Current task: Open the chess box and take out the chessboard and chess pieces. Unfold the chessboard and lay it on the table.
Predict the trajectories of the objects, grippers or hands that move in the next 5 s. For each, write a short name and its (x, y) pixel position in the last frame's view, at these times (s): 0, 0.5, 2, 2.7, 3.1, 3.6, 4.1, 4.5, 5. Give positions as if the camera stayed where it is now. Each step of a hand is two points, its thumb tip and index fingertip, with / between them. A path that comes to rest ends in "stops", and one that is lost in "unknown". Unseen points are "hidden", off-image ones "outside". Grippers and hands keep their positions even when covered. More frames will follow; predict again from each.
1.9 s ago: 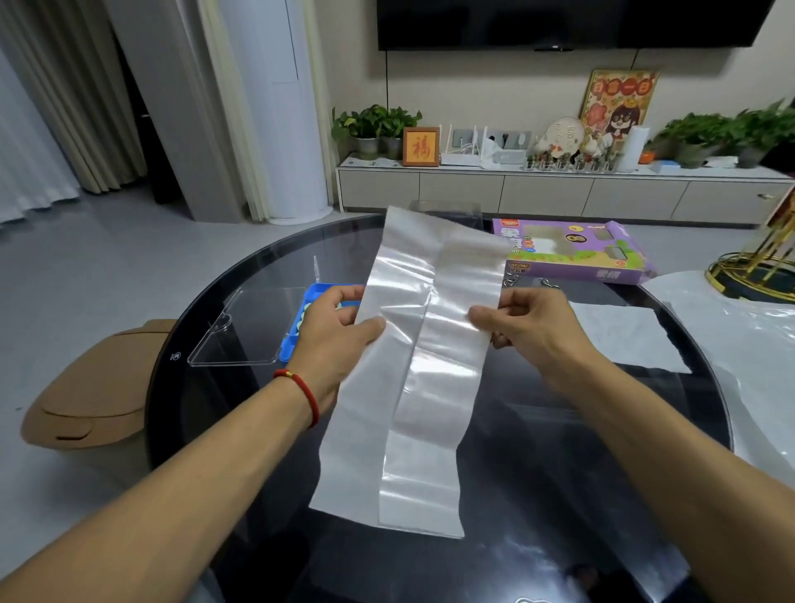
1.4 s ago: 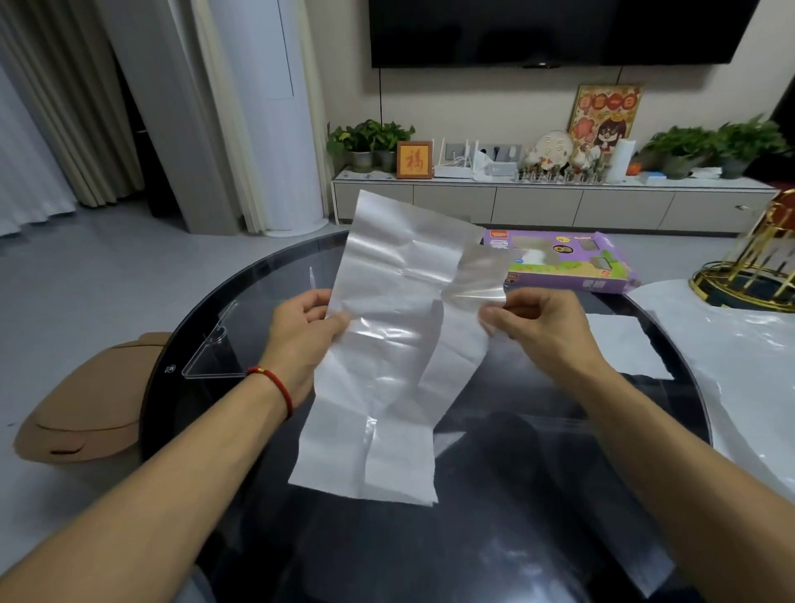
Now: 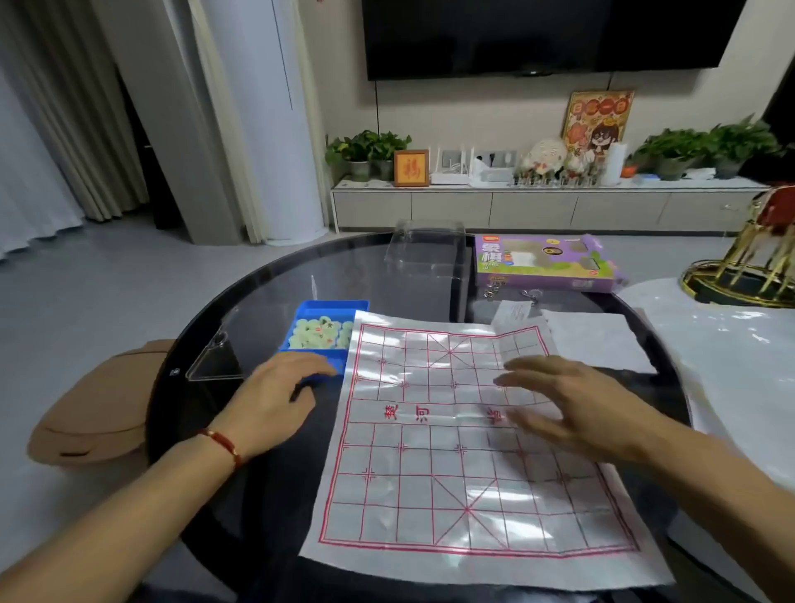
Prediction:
white chessboard sheet with red grid: (457, 420) (432, 426) (428, 432) (436, 419) (447, 412) (447, 410) (443, 407) (450, 406) (450, 406)
blue plastic box with clear hinged lid: (323, 333) (323, 333) (323, 333) (323, 333) (323, 333) (323, 333) (323, 333) (323, 333) (213, 318)
left hand: (311, 385)/(337, 362) (286, 353)/(281, 325) (419, 400)/(418, 354) (406, 382)/(397, 339) (407, 370)/(400, 334) (427, 454)/(423, 393) (373, 394)/(378, 368) (254, 351)/(263, 345) (221, 339)/(229, 350)
right hand: (506, 412)/(490, 379) (384, 441)/(371, 389) (467, 309)/(482, 305) (454, 374)/(463, 332) (447, 402)/(447, 353) (460, 395)/(463, 343) (465, 437)/(474, 373) (303, 359)/(300, 330) (277, 362)/(278, 358)

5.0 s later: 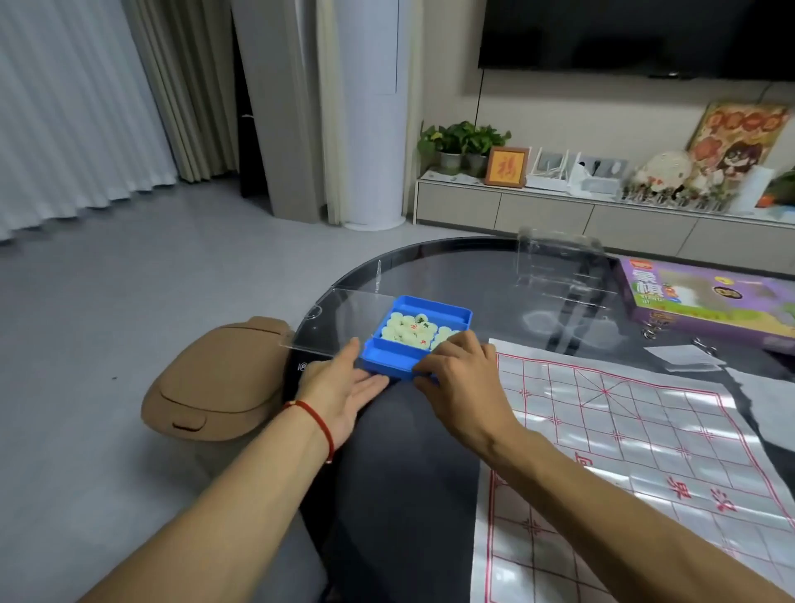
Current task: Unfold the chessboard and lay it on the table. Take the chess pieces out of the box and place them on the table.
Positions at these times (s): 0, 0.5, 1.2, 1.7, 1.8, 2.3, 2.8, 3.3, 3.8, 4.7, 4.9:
blue plastic box with clear hinged lid: (416, 337) (398, 367) (393, 372) (393, 371) (393, 372) (377, 366) stops
round cream chess piece: hidden hidden hidden hidden (394, 359) (452, 362) hidden hidden hidden hidden (442, 382)
round cream chess piece: hidden hidden hidden hidden hidden hidden hidden (391, 352) (441, 382) (461, 392) (461, 392)
left hand: (364, 343)/(371, 356) (335, 379)/(330, 383) (317, 383)/(319, 386) (317, 383)/(319, 385) (317, 382)/(318, 385) (299, 381)/(299, 383) stops
right hand: (416, 378)/(416, 372) (396, 361)/(389, 347) (392, 372)/(385, 355) (390, 369)/(389, 360) (391, 358)/(391, 353) (449, 362)/(468, 367) (392, 366)/(391, 357) (395, 356)/(397, 342) (446, 383)/(435, 378) (398, 367)/(392, 351) (405, 364)/(392, 359)

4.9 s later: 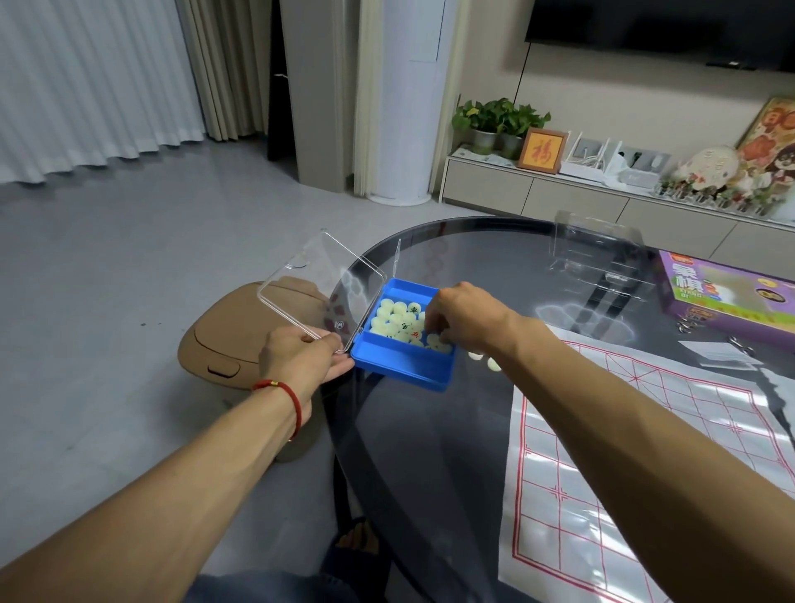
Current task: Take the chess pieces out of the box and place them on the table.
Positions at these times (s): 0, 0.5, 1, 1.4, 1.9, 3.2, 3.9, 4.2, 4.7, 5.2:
round cream chess piece: hidden hidden hidden hidden hidden (438, 321) (449, 277) (465, 307) hidden hidden
right hand: (440, 333)/(426, 327) (440, 331)/(427, 323) (435, 345)/(429, 325) (434, 341)/(436, 333) (433, 342)/(428, 334) (439, 317)/(436, 316) (450, 282)/(450, 275) (464, 313)/(464, 303) (426, 311)/(413, 295) (422, 318)/(409, 309)

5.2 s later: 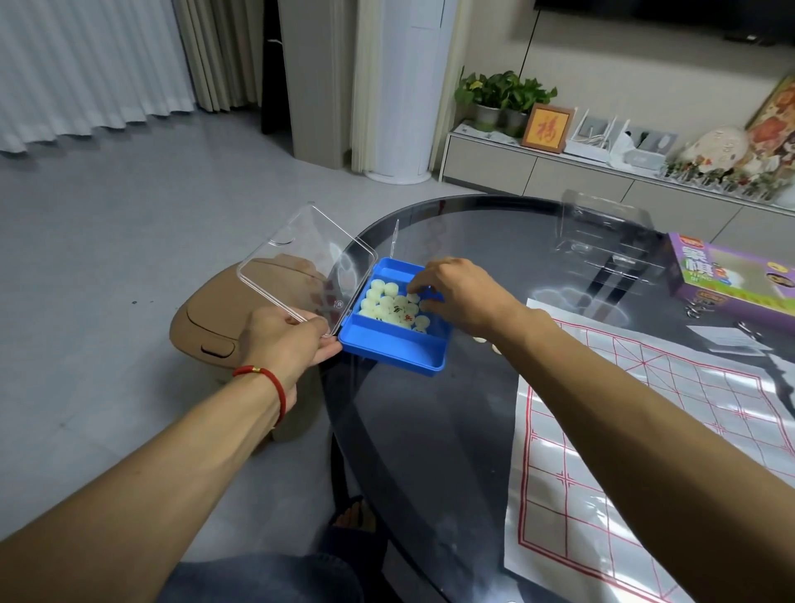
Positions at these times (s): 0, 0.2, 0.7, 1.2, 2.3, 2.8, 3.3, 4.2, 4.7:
round cream chess piece with red character: hidden hidden (423, 304) (429, 312) (477, 301) stops
round cream chess piece: hidden hidden hidden hidden hidden (489, 272) hidden hidden (503, 293)
round cream chess piece: hidden hidden hidden hidden hidden hidden hidden (422, 309) (481, 345)
right hand: (424, 299)/(411, 288) (424, 302)/(418, 299) (422, 302)/(419, 296) (428, 302)/(425, 301) (488, 285)/(479, 276) (493, 279)/(490, 268) (491, 274)/(476, 266) (422, 305)/(416, 305) (488, 345)/(474, 349)

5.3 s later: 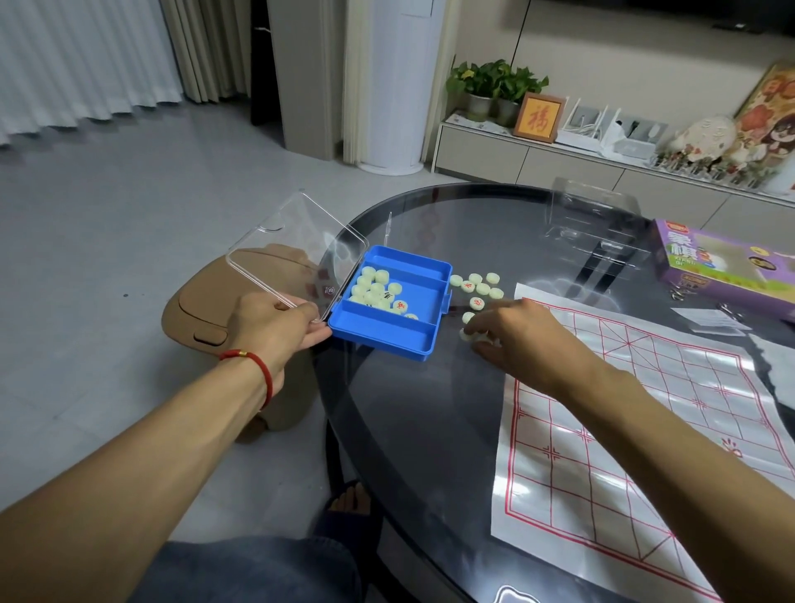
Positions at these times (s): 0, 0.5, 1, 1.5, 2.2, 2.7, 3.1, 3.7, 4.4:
round cream chess piece with red character: (400, 306) (400, 306) (401, 304) (476, 252) (467, 268) hidden hidden hidden hidden
right hand: (477, 342)/(468, 336) (409, 311)/(399, 295) (410, 301)/(415, 290) (479, 255)/(480, 249) (472, 267)/(464, 263) (398, 281)/(385, 275) (403, 285)/(397, 271) (402, 291)/(396, 276) (406, 305)/(402, 297)

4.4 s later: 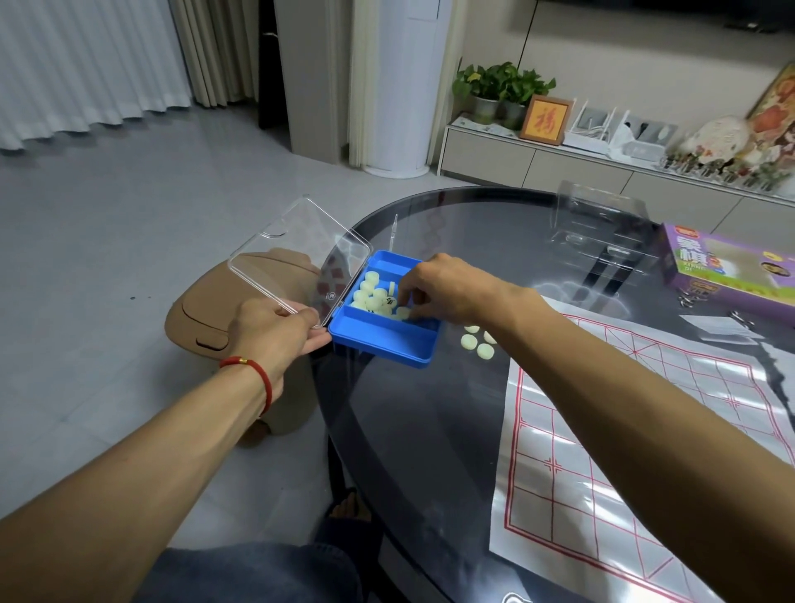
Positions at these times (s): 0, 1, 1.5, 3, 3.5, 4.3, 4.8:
round cream chess piece with black character: hidden hidden hidden (403, 307) (453, 300) (448, 305) hidden
right hand: (406, 311)/(403, 303) (491, 308)/(492, 297) (408, 295)/(394, 280) (404, 306)/(403, 297) (456, 302)/(454, 292) (462, 287)/(453, 284) (377, 300)/(374, 299)

